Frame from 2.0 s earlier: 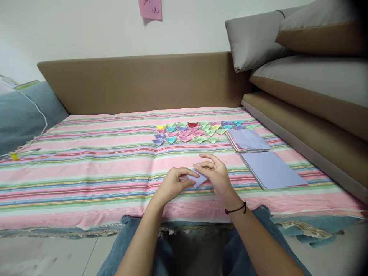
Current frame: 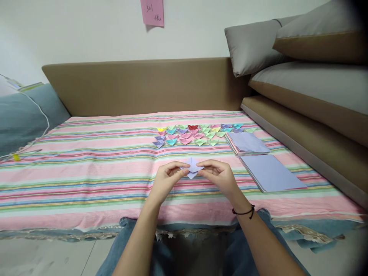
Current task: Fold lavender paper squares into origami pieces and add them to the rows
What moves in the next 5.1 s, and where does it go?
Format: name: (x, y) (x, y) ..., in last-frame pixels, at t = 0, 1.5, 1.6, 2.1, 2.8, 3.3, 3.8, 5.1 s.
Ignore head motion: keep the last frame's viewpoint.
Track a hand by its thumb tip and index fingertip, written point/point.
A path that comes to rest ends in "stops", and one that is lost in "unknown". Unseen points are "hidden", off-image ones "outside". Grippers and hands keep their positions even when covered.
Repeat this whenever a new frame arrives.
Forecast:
folded lavender origami paper: (192, 168) (193, 169) (193, 169) (194, 170) (196, 173) (193, 174) stops
right hand: (199, 173)/(198, 166) (199, 168)/(200, 168) (200, 167)/(200, 167) (200, 166)/(198, 164) (199, 167)/(202, 160) (195, 169)/(197, 165) (195, 169)/(194, 169) (196, 167)/(193, 167)

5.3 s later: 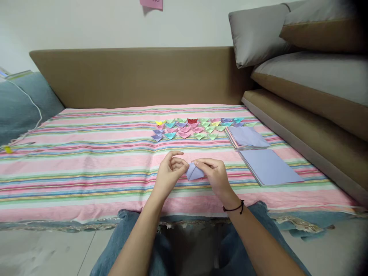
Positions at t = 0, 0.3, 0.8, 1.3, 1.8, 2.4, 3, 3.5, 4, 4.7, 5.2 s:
folded lavender origami paper: (195, 171) (191, 167) (192, 163) (194, 162) (190, 161) (190, 159) (191, 158) (189, 164) (190, 161) (192, 165) (187, 159)
left hand: (191, 165)/(184, 155) (187, 162)/(174, 156) (186, 160)/(171, 157) (191, 165)/(178, 157) (189, 167)/(191, 157) (190, 165)/(190, 155) (191, 165)/(188, 156) (191, 165)/(173, 155) (185, 161)/(185, 160) (197, 176)/(197, 164) (193, 169)/(191, 160)
right hand: (195, 162)/(192, 164) (193, 160)/(190, 162) (191, 162)/(189, 162) (192, 161)/(192, 164) (190, 163)/(191, 168) (192, 162)/(193, 168) (192, 161)/(190, 162) (190, 167)/(191, 170) (193, 164)/(191, 164) (197, 169)/(191, 162) (196, 164)/(194, 163)

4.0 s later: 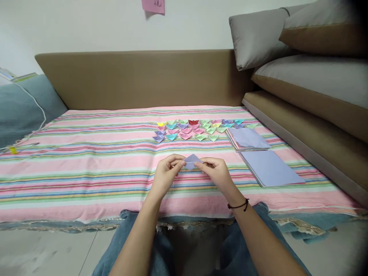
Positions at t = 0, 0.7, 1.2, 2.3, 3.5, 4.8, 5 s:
folded lavender origami paper: (192, 162) (193, 166) (189, 159) (186, 160) (185, 165) (189, 170) (190, 167)
left hand: (187, 162)/(187, 161) (199, 177)/(198, 165) (195, 169)/(193, 161) (194, 168)/(193, 162) (183, 158)/(185, 152) (191, 164)/(191, 162) (189, 162)/(189, 160)

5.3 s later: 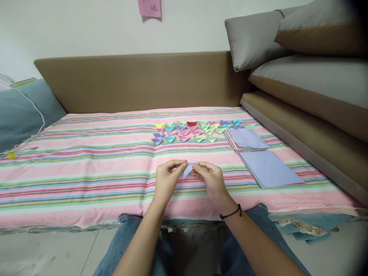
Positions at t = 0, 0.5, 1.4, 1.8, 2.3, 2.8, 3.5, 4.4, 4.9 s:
left hand: (188, 164)/(187, 162) (188, 164)/(187, 162) (189, 164)/(188, 162) (187, 162)/(186, 160) (186, 162)/(185, 160) (186, 162)/(181, 157) (193, 169)/(191, 167) (187, 165)/(190, 169) (186, 166)/(182, 161)
right hand: (193, 165)/(194, 167) (194, 163)/(194, 167) (198, 159)/(195, 164) (191, 165)/(192, 168) (189, 167)/(189, 169) (187, 168)/(189, 173) (196, 168)/(196, 174) (194, 167)/(190, 169) (195, 168)/(194, 170)

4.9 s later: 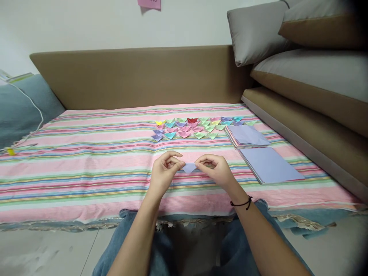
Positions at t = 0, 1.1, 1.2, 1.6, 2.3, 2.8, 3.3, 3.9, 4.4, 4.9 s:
folded lavender origami paper: (189, 168) (190, 160) (190, 161) (191, 162) (188, 159) (187, 158) (185, 158) (187, 158) (185, 167) (182, 169)
left hand: (186, 162)/(182, 157) (189, 165)/(188, 156) (188, 165)/(187, 157) (188, 167)/(188, 163) (186, 161)/(176, 156) (183, 159)/(167, 158) (181, 158)/(165, 157) (184, 159)/(169, 158) (190, 161)/(188, 168) (184, 157)/(184, 160)
right hand: (195, 164)/(194, 166) (195, 161)/(192, 161) (194, 162)/(192, 161) (191, 165)/(192, 164) (188, 165)/(188, 170) (188, 165)/(187, 168) (189, 165)/(186, 163) (191, 163)/(190, 168) (184, 171)/(186, 173) (184, 173)/(185, 174)

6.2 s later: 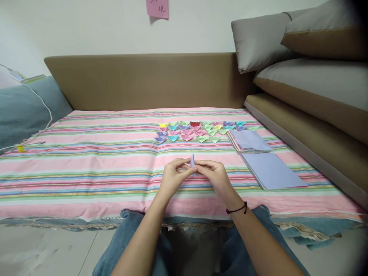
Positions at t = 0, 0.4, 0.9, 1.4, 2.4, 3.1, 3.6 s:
left hand: (197, 168)/(194, 160) (194, 165)/(194, 161) (195, 168)/(197, 161) (190, 163)/(193, 160) (195, 170)/(191, 159) (196, 168)/(196, 168) (193, 165)/(191, 165)
right hand: (195, 166)/(195, 163) (194, 169)/(193, 162) (198, 166)/(195, 162) (196, 167)/(194, 160) (196, 169)/(197, 161) (194, 170)/(194, 171) (191, 171)/(193, 176)

